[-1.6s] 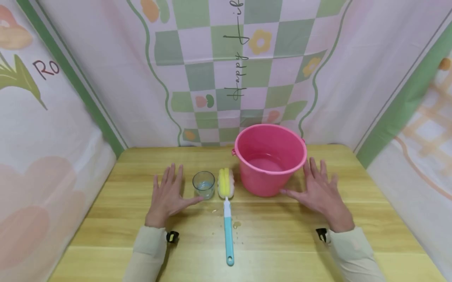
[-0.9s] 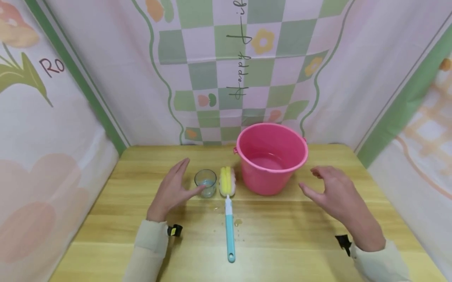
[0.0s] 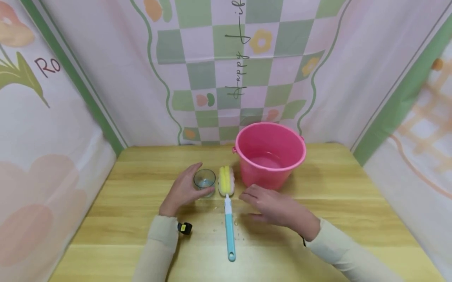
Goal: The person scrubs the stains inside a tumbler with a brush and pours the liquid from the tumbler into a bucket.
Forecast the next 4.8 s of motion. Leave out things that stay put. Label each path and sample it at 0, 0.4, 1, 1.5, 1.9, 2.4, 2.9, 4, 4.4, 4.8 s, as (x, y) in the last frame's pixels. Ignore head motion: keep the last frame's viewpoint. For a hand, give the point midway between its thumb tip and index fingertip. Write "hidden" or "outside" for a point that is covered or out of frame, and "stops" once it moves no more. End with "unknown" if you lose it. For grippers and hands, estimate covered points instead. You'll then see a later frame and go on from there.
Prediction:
sponge brush with blue handle: (228, 211) (228, 211) (228, 210) (224, 209) (221, 197) (221, 163) (224, 147) (204, 146) (202, 156) (204, 158)
right hand: (253, 208) (237, 216) (235, 229) (230, 226) (226, 205) (230, 163) (230, 140) (209, 135) (207, 146) (210, 156)

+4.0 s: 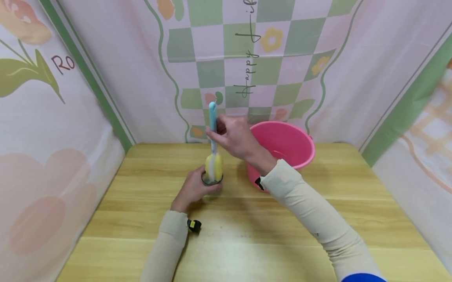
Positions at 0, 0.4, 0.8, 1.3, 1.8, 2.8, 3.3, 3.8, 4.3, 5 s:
sponge brush with blue handle: (213, 143) (211, 154) (213, 156) (211, 149) (210, 156) (208, 154) (208, 148) (209, 148) (210, 154) (212, 150)
right hand: (218, 133) (216, 144) (218, 154) (216, 146) (216, 155) (212, 151) (212, 146) (213, 146) (215, 155) (216, 148)

